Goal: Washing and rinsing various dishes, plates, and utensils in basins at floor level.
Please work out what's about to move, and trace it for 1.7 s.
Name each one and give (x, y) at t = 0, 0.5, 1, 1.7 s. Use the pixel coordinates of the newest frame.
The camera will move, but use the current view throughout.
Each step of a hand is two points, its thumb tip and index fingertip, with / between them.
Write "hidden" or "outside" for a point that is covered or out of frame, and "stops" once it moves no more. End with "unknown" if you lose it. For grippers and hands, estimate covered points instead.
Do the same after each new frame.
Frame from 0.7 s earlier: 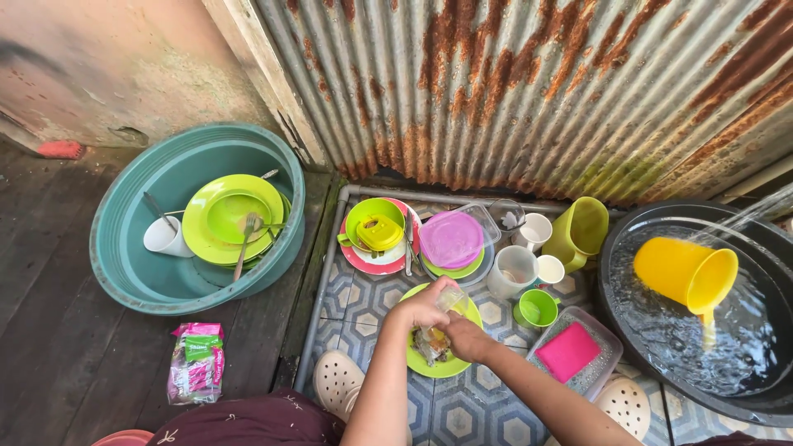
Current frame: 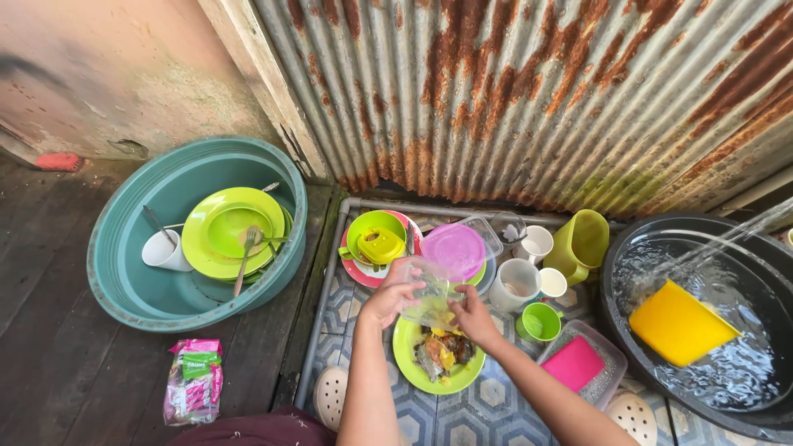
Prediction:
clear plastic food container: (428, 294) (458, 240) (453, 244) (453, 244)
left hand: (415, 293)/(415, 260) (416, 269)/(409, 261) (388, 217)/(379, 206) (214, 261)/(211, 248)
right hand: (449, 303)/(455, 291) (499, 226)/(500, 217) (443, 207)/(448, 191) (282, 232)/(295, 208)

